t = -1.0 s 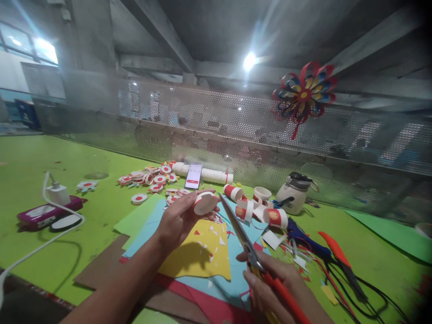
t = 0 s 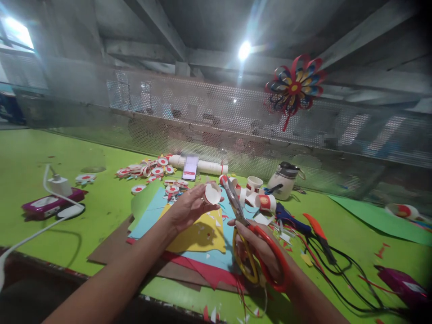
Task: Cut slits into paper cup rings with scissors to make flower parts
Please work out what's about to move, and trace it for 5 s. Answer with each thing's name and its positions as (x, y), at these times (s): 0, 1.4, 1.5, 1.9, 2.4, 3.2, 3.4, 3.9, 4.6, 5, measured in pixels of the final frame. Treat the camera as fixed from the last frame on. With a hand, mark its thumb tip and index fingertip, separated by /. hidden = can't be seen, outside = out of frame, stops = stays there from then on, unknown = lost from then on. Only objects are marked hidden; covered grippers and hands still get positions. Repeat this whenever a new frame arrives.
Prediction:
scissors with red and yellow handles: (243, 221) (247, 213) (244, 212) (247, 211) (251, 210) (247, 214) (242, 218) (250, 221) (241, 236) (242, 236)
white and red paper cup ring: (213, 193) (229, 208) (229, 208) (233, 210) (231, 207) (232, 218) (231, 222) (212, 190) (208, 185) (208, 186)
left hand: (206, 187)/(216, 186) (227, 214)/(231, 197) (228, 215)/(232, 198) (230, 223)/(235, 199) (227, 217)/(229, 197) (226, 207)/(238, 213) (228, 210)/(238, 219) (206, 190)/(214, 181) (203, 187)/(212, 176) (203, 188)/(211, 176)
right hand: (239, 224)/(240, 241) (237, 216)/(237, 219) (236, 215)/(234, 213) (234, 219)/(233, 211) (241, 209)/(238, 209) (241, 221)/(240, 197) (241, 222)/(237, 196) (239, 223)/(237, 220) (230, 239)/(232, 244) (230, 240)/(232, 242)

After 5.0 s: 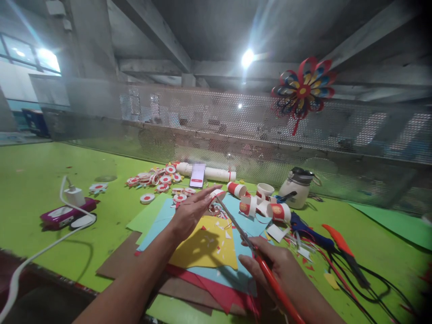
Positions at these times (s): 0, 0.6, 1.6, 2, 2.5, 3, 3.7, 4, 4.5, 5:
right hand: (242, 257)/(244, 259) (242, 258)/(248, 262) (241, 258)/(243, 257) (256, 253)/(246, 262) (269, 254)/(249, 257) (264, 250)/(248, 256) (262, 240)/(244, 266) (259, 239)/(242, 260) (258, 234)/(244, 261) (250, 246)/(245, 263)

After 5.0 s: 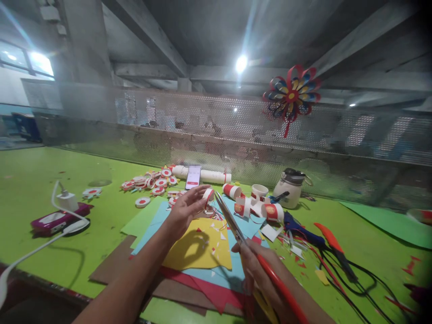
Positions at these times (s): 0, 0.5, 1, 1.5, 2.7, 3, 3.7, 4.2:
left hand: (207, 200)/(210, 187) (214, 208)/(214, 190) stops
right hand: (241, 244)/(238, 262) (233, 253)/(233, 262) (232, 253)/(232, 260) (237, 249)/(233, 262) (233, 254)/(230, 257) (233, 257)/(230, 254) (237, 256)/(231, 254) (236, 255)/(233, 257)

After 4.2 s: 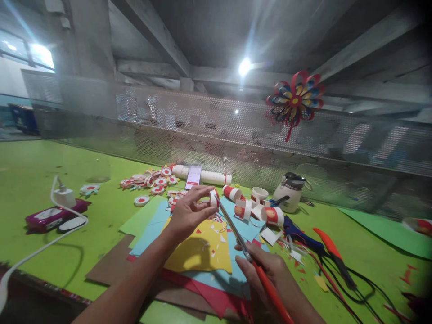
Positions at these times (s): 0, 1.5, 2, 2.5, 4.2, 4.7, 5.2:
scissors with red and yellow handles: (249, 257) hidden hidden (253, 262) (256, 264) stops
white and red paper cup ring: (215, 199) hidden (202, 212) (202, 212) (203, 216) stops

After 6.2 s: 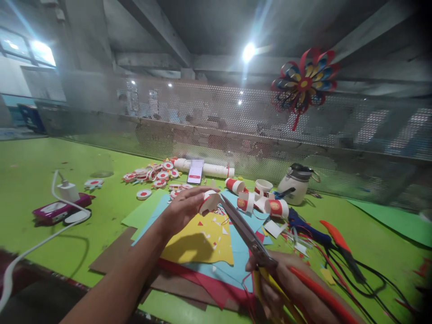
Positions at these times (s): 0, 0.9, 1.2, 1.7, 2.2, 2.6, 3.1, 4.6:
white and red paper cup ring: (210, 202) (216, 199) (215, 200) (212, 193) (214, 195) (217, 198) stops
left hand: (204, 196)/(216, 191) (219, 213)/(222, 187) (218, 211)/(219, 189) (217, 204)/(215, 182) (216, 205)/(217, 182) (221, 209)/(221, 185) (223, 210)/(221, 185) (224, 211)/(223, 187)

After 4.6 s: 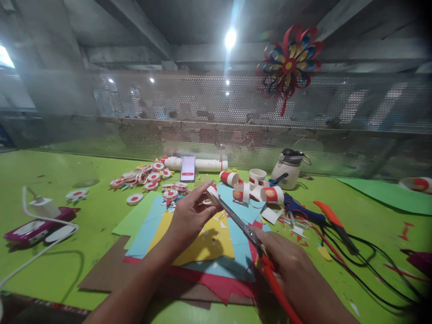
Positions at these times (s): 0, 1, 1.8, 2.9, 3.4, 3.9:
right hand: (261, 254)/(246, 235) (260, 255)/(245, 234) (260, 257)/(245, 240) (259, 256)/(247, 250) (259, 256)/(245, 240) (258, 258)/(248, 256)

